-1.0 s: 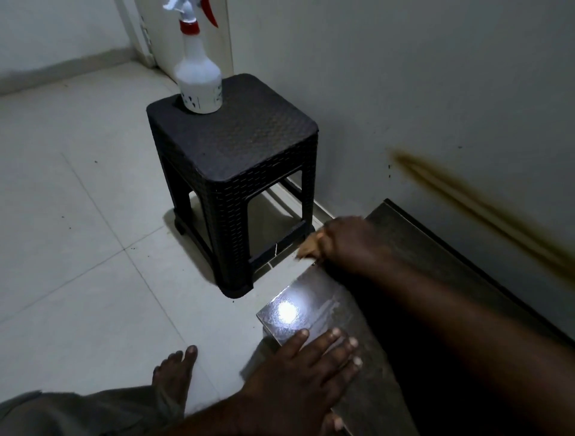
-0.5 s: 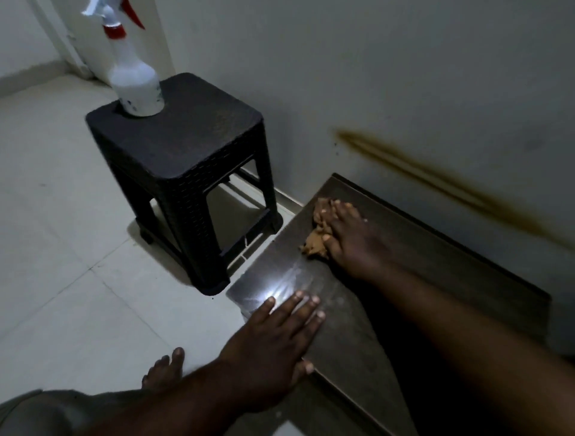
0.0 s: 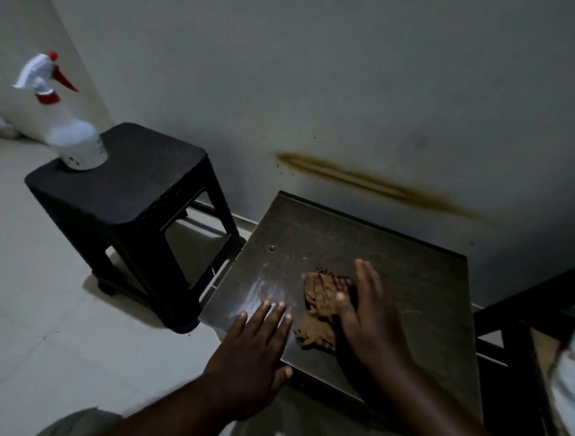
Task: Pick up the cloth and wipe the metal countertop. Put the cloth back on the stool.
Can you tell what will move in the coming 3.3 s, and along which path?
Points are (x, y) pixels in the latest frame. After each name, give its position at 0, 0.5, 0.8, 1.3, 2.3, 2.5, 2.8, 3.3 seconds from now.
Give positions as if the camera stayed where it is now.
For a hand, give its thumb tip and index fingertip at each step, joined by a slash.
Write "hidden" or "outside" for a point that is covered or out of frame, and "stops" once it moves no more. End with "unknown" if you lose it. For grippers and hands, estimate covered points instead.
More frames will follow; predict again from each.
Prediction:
brown checkered cloth: (322, 307) (320, 304) (329, 278) (312, 124) (131, 141) (113, 149) (126, 167) (128, 159)
left hand: (293, 368)/(292, 315) (296, 373)/(290, 307) (294, 331)/(287, 302) (291, 100)/(338, 151) (112, 152)/(129, 145) (92, 153)/(96, 146) (104, 177)/(107, 185) (83, 135)/(55, 124)
right hand: (339, 293)/(356, 258) (340, 295)/(341, 297) (347, 288)/(371, 262) (310, 188)/(287, 165) (156, 123)/(161, 132) (131, 139)/(132, 142) (145, 154)/(155, 155) (112, 168)/(151, 158)

